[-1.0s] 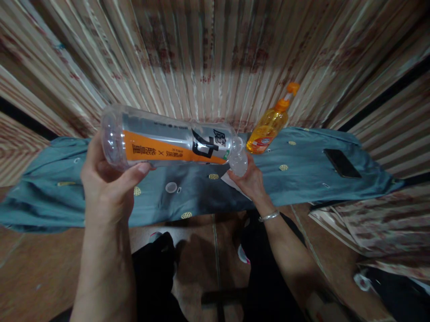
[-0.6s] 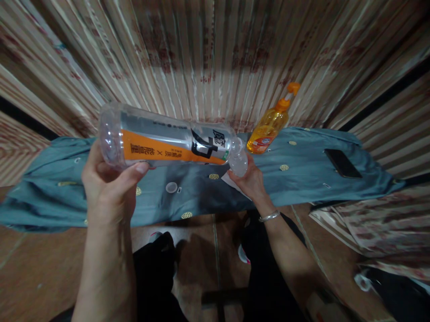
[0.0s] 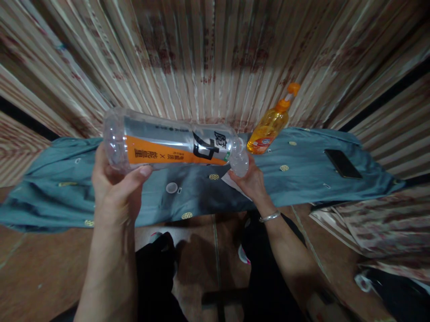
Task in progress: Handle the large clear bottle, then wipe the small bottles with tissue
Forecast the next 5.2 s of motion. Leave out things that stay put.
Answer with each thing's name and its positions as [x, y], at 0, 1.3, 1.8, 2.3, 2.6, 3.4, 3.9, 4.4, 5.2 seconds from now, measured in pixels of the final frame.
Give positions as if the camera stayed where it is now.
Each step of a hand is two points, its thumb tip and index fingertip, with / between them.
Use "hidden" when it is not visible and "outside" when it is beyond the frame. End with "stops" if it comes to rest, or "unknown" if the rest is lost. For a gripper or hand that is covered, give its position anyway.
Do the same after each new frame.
left hand: [155, 168]/[130, 141] [154, 171]/[130, 142] [152, 169]/[129, 142] [153, 169]/[130, 142] [155, 169]/[130, 142] [155, 170]/[132, 147] [155, 170]/[133, 146] [155, 168]/[134, 146] [157, 168]/[138, 146]

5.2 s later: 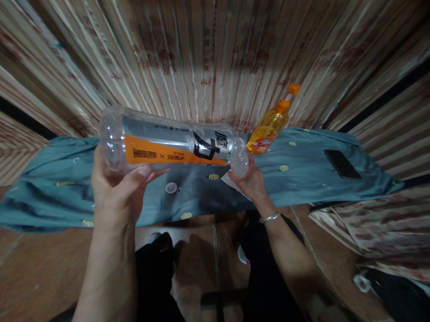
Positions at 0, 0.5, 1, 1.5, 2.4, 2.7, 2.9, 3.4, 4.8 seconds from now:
left hand: [156, 168]/[137, 146] [155, 167]/[131, 143] [152, 166]/[134, 146] [155, 168]/[135, 144] [154, 170]/[128, 141] [155, 170]/[135, 146] stops

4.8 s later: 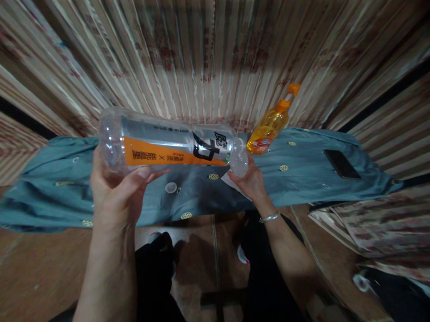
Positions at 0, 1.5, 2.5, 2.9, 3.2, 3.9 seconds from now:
left hand: [154, 168]/[134, 145] [154, 170]/[132, 144] [155, 169]/[129, 146] [156, 169]/[127, 138] stops

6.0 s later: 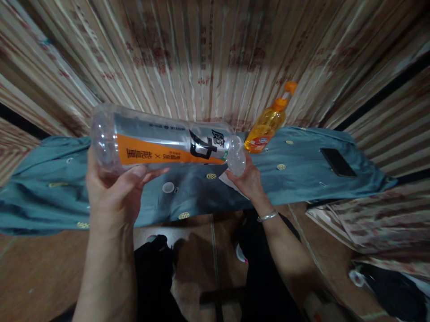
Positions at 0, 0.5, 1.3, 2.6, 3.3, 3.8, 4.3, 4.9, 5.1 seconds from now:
left hand: [148, 169]/[126, 144] [151, 168]/[119, 136] [150, 167]/[120, 139] [149, 165]/[119, 135] [149, 167]/[119, 138] [148, 169]/[122, 143] [148, 169]/[118, 135] [150, 166]/[119, 139] [150, 168]/[121, 138]

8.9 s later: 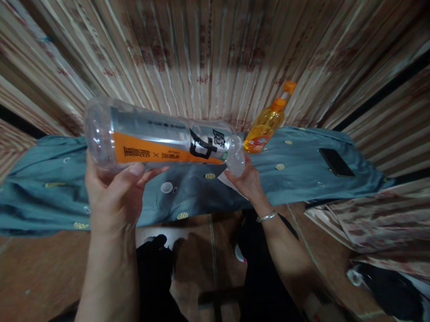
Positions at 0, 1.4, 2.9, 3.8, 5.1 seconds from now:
large clear bottle with orange label: [159, 138] [160, 137] [158, 134] [158, 133] [152, 132]
left hand: [148, 165]/[121, 140] [149, 163]/[118, 135] [147, 164]/[117, 139] [152, 160]/[118, 130] [144, 165]/[96, 120]

